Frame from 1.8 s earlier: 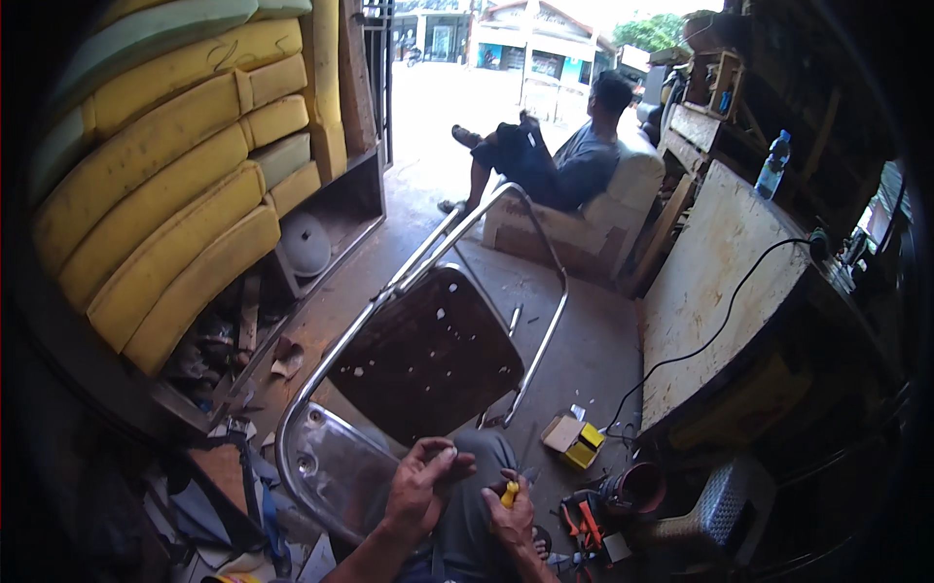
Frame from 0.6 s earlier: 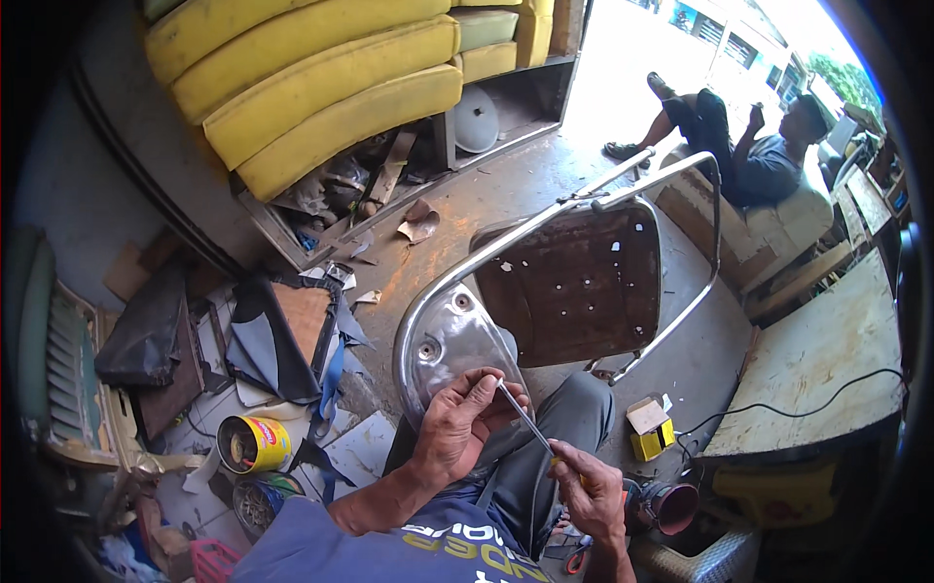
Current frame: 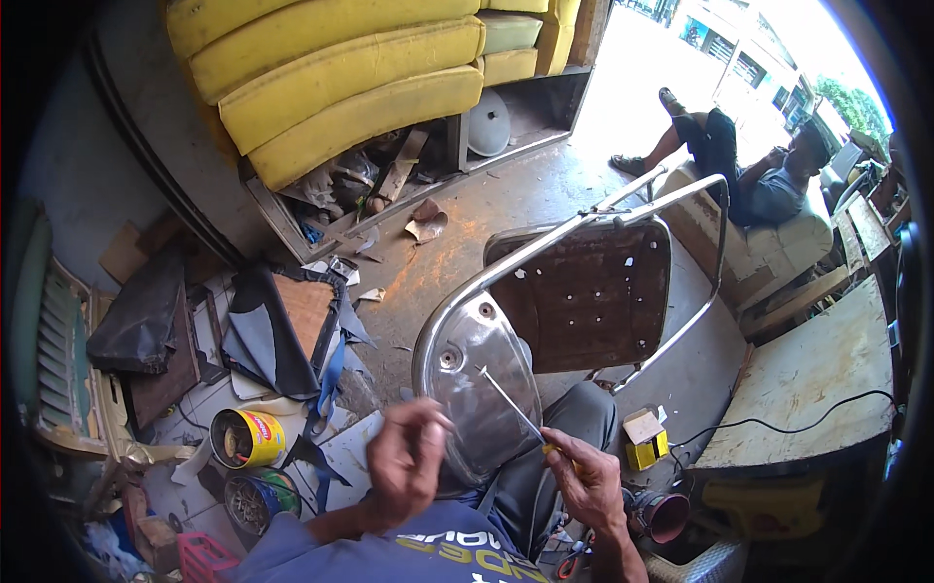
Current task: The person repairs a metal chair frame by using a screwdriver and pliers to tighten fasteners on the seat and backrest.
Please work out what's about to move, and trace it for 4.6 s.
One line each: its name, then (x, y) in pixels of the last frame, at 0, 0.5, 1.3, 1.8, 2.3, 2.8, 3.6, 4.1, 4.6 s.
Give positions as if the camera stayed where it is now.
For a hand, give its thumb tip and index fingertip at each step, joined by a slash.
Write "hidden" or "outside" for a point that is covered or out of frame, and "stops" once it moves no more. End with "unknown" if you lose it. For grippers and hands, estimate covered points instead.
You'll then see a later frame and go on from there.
metal folding chair: (552, 309) (555, 314) (566, 314) (568, 313) (572, 313) (563, 311) (559, 315) (565, 312) (567, 314)
yellow-handled screwdriver: (536, 431) (532, 426) (532, 394) (516, 383) (505, 393) (493, 375) (488, 385) (500, 383) (499, 380)
small silver screw: (483, 370) (468, 367) (452, 360) (440, 360) (439, 362) (423, 355) (437, 357) stops
left hand: (447, 424)/(435, 388) (448, 383)/(447, 364) (459, 389)/(456, 374) (463, 388)/(459, 371) (466, 391)/(461, 379) (457, 390)/(454, 377) (451, 395)/(448, 381) stops
right hand: (552, 454)/(547, 430) (549, 450)/(544, 427) (567, 429)/(546, 390) (537, 427)/(531, 376) (559, 430)/(537, 390) (531, 410)/(513, 378) (516, 426)/(515, 396) (531, 423)/(538, 397) (525, 413)/(530, 375)

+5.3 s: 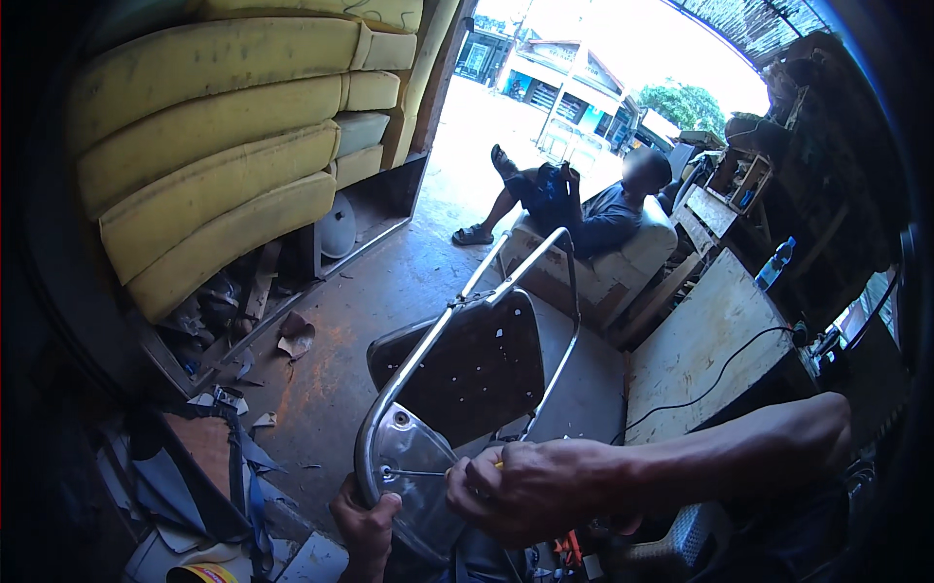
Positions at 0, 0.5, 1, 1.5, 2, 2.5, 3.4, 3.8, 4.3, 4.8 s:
metal folding chair: (448, 391) (445, 390) (449, 388) (447, 387) (451, 386) (450, 389) (449, 397) (444, 395) (434, 396) (430, 399)
yellow-handled screwdriver: (450, 474) (465, 471) (460, 459) (462, 441) (455, 465) (454, 470) (467, 478) (469, 472) (455, 467) (476, 439)
right hand: (497, 488)/(467, 471) (522, 487)/(488, 473) (506, 474)/(490, 461) (502, 449)/(480, 438) (472, 476)/(473, 453) (499, 487)/(469, 458) (488, 488)/(477, 466) (497, 488)/(494, 462) (498, 482)/(470, 456) (500, 455)/(498, 435)

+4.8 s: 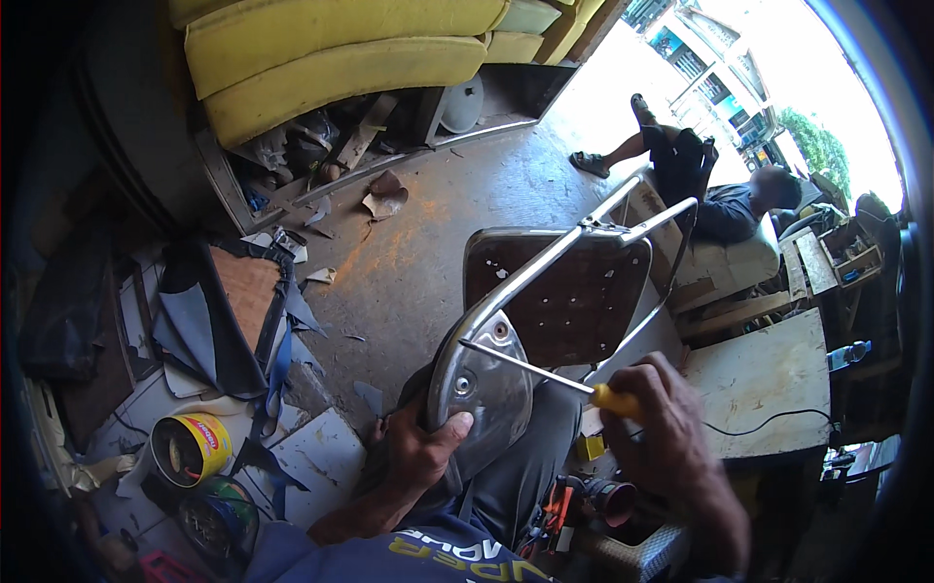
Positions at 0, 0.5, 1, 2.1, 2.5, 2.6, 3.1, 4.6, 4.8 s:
metal folding chair: (537, 318) (543, 317) (540, 315) (562, 307) (564, 310) (565, 312) (562, 312) (547, 305) (548, 306)
yellow-handled screwdriver: (581, 388) (447, 406) (437, 397) (547, 359) (555, 389) (563, 400) (582, 388) (546, 369) (559, 344)
left hand: (464, 417)/(463, 392) (441, 412)/(440, 398) (401, 400)/(410, 391) (459, 383)/(460, 337) (462, 387)/(465, 343) (458, 366)/(467, 337) (439, 325)/(463, 321) (423, 320)/(435, 309) (421, 316)/(435, 306)
right hand: (596, 415)/(608, 393) (470, 410)/(471, 381) (463, 419)/(474, 391) (514, 392)/(503, 382) (565, 419)/(577, 407) (580, 425)/(591, 417) (614, 412)/(625, 402) (554, 399)/(557, 387) (557, 374)/(560, 365)

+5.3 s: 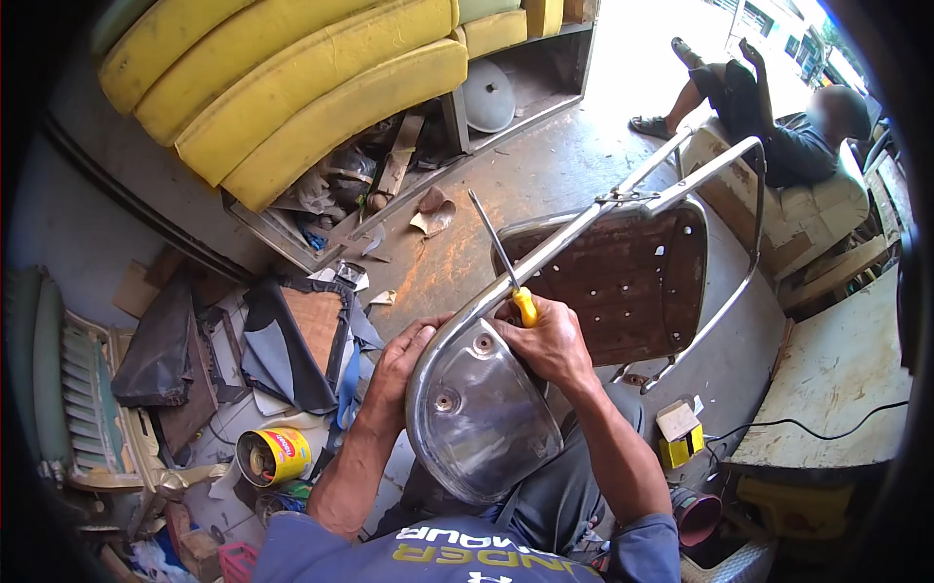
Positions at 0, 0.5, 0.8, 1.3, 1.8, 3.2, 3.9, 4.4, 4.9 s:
metal folding chair: (569, 309) (569, 309) (565, 315) (573, 316) (577, 317) (572, 303) (547, 314) (536, 308) (555, 301)
yellow-handled screwdriver: (512, 277) (517, 284) (547, 318) (540, 353) (540, 353) (512, 348) (489, 372) (505, 353) (487, 347)
left hand: (428, 330)/(452, 321) (434, 332)/(457, 320) (421, 331)/(447, 320) (417, 331)/(447, 306) (430, 335)/(454, 320) (438, 376)/(462, 342) (460, 378)/(481, 339) (465, 372)/(486, 353) (456, 373)/(483, 348)
right hand: (488, 323)/(508, 321) (499, 331)/(507, 321) (514, 357)/(523, 338) (507, 396)/(536, 378) (512, 395)/(528, 391) (509, 375)/(517, 357) (503, 377)/(490, 350) (520, 375)/(505, 343) (513, 362)/(503, 338)

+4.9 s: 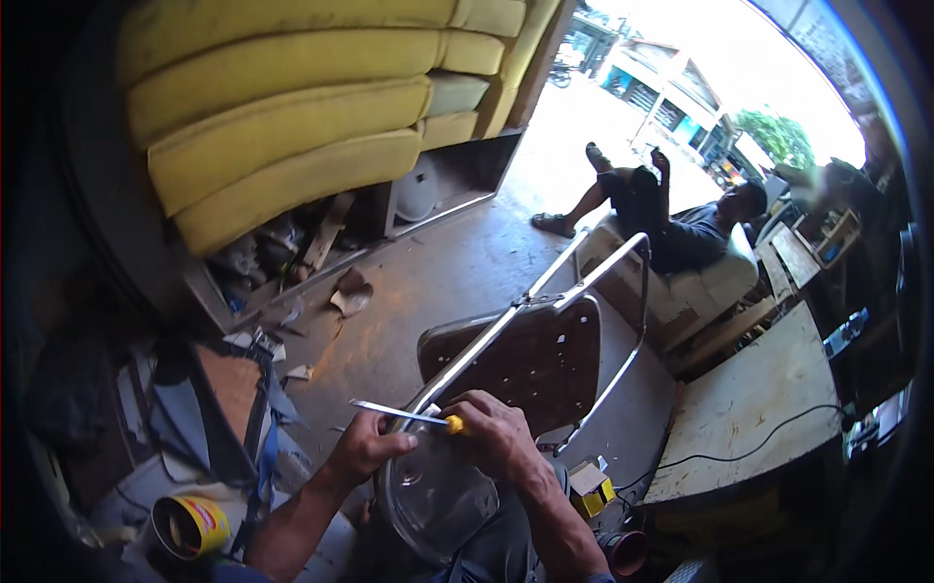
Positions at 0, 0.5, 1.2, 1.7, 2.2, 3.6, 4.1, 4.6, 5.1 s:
yellow-handled screwdriver: (435, 421) (428, 405) (526, 467) (519, 463) (514, 450) (502, 442) (496, 433) (498, 431) (497, 443)
left hand: (414, 444)/(428, 423) (406, 438)/(423, 418) (420, 440)/(433, 418) (420, 442)/(433, 419) (423, 440)/(436, 422) (420, 448)/(434, 438) (418, 447)/(432, 439) (422, 447)/(435, 446) (423, 452)/(437, 446)
right hand: (458, 434)/(450, 413) (446, 430)/(449, 409) (555, 493)/(545, 470) (548, 493)/(536, 464) (560, 489)/(531, 449) (540, 472)/(546, 451) (539, 459)/(526, 437) (543, 463)/(531, 432) (538, 466)/(536, 438)

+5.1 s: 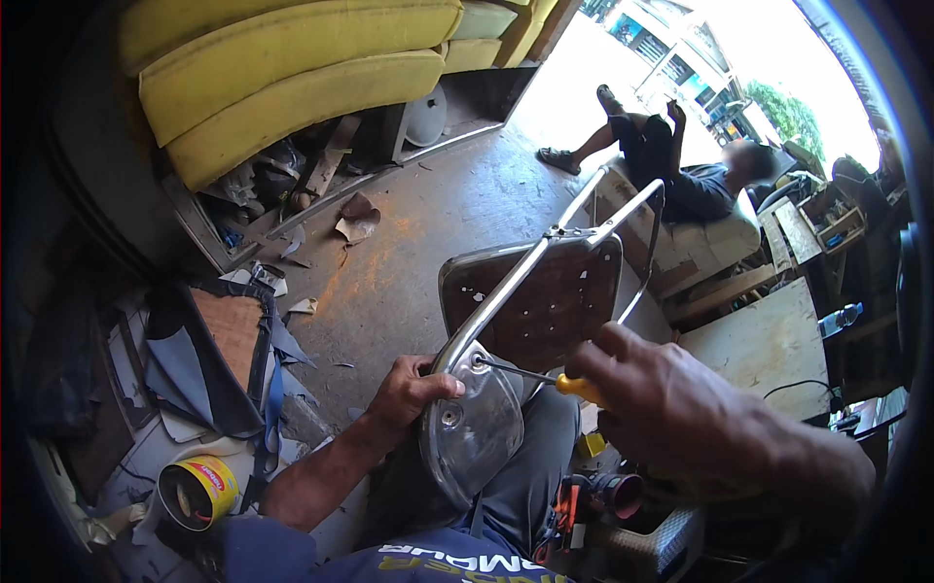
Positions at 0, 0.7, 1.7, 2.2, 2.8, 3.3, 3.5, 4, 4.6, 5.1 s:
metal folding chair: (515, 324) (523, 325) (529, 323) (546, 329) (548, 315) (584, 327) (602, 338) (602, 326) (556, 313) (557, 314)
yellow-handled screwdriver: (552, 380) (567, 377) (652, 387) (617, 485) (546, 490) (541, 489) (536, 455) (532, 418) (586, 410) (593, 409)
left hand: (456, 390)/(466, 382) (463, 390)/(467, 390) (460, 406)/(474, 367) (411, 365)/(416, 329) (437, 281)/(445, 264) (507, 384)/(487, 315) (542, 414)/(522, 347) (525, 380)/(516, 331) (444, 380)/(436, 358) (434, 375)/(434, 357)
right hand: (594, 404)/(593, 375) (609, 391)/(614, 379) (664, 424)/(674, 398) (616, 499)/(613, 495) (538, 490)/(541, 494) (532, 488)/(535, 493) (532, 463)/(538, 464) (520, 433)/(526, 434) (573, 415)/(570, 419) (577, 415)/(573, 419)

